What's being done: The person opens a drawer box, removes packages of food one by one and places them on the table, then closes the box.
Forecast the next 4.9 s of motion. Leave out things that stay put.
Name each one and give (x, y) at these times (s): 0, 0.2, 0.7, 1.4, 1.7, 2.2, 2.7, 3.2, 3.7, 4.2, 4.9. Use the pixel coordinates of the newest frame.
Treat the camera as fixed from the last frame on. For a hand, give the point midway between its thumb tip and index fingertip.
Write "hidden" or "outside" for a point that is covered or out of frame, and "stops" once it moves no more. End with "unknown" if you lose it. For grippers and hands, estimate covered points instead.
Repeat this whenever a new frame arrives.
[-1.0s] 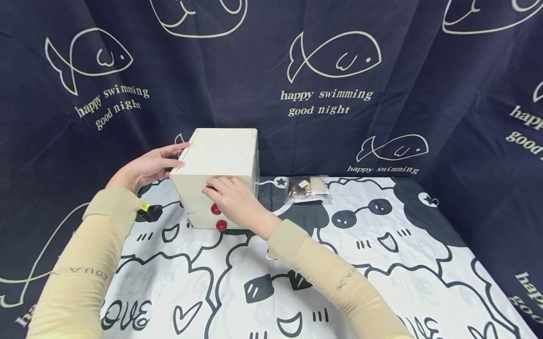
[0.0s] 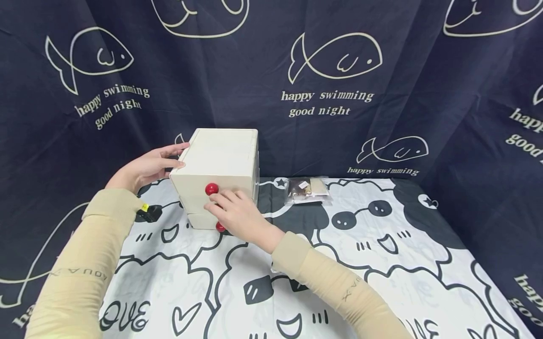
cream middle drawer with red knob: (212, 206) (212, 206) (212, 206) (214, 207) (214, 207) (214, 208) (215, 206) (219, 204) (220, 206) (216, 214) (214, 218)
right hand: (216, 208) (217, 214) (217, 215) (216, 211) (216, 212) (216, 211) (217, 209) (220, 207) (220, 215) (214, 228) (211, 235)

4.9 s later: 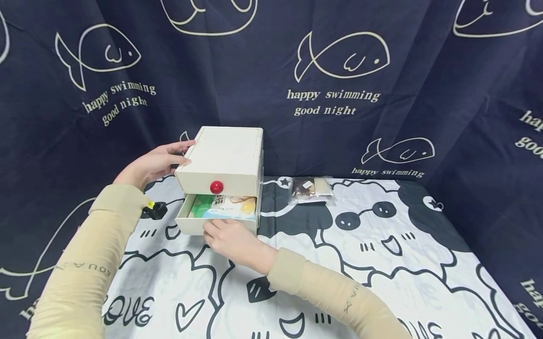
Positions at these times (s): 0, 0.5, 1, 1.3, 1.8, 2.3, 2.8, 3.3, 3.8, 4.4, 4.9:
cream middle drawer with red knob: (217, 217) (217, 218) (216, 221) (215, 224) stops
right hand: (214, 234) (213, 236) (210, 245) (210, 254) (207, 263) (208, 259) (210, 261) (207, 261) (233, 233) (235, 237) (227, 236)

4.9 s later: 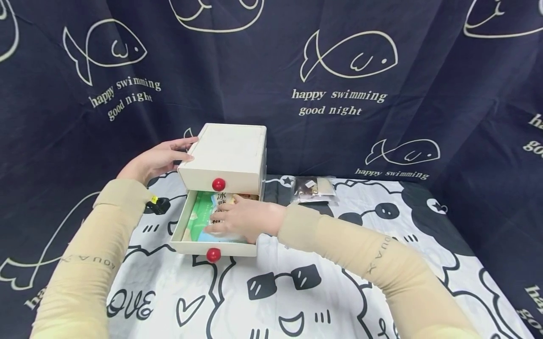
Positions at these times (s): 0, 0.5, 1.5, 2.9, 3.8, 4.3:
right hand: (229, 234) (229, 235) (222, 231) (221, 225) (221, 224) (221, 232)

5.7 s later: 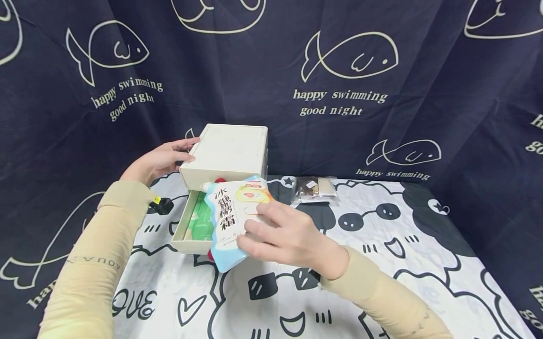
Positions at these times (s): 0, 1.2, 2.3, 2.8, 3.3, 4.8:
blue and white food pouch: (240, 219) (289, 192) (330, 183) (347, 183) (362, 180) (386, 180)
right hand: (251, 233) (303, 202) (340, 193) (355, 190) (369, 183) (375, 172)

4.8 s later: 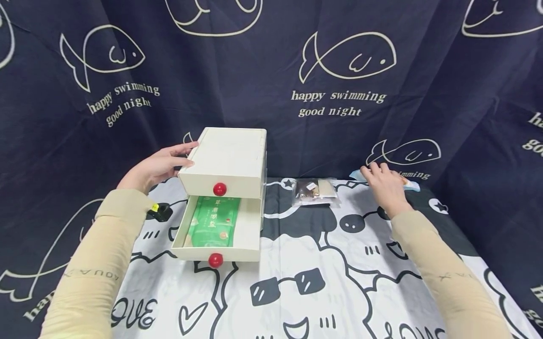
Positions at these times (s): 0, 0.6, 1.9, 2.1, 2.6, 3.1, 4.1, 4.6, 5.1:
blue and white food pouch: (386, 180) (388, 182) (381, 190) (381, 190) (380, 191) stops
right hand: (375, 172) (373, 174) (365, 180) (362, 182) (360, 183) (359, 190) (352, 190) (336, 182) (324, 181)

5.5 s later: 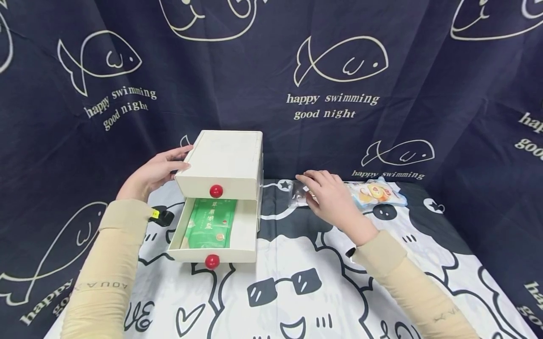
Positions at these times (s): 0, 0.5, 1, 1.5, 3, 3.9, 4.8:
right hand: (307, 185) (289, 189) (267, 201) (248, 216) (225, 240) (211, 238) (206, 231)

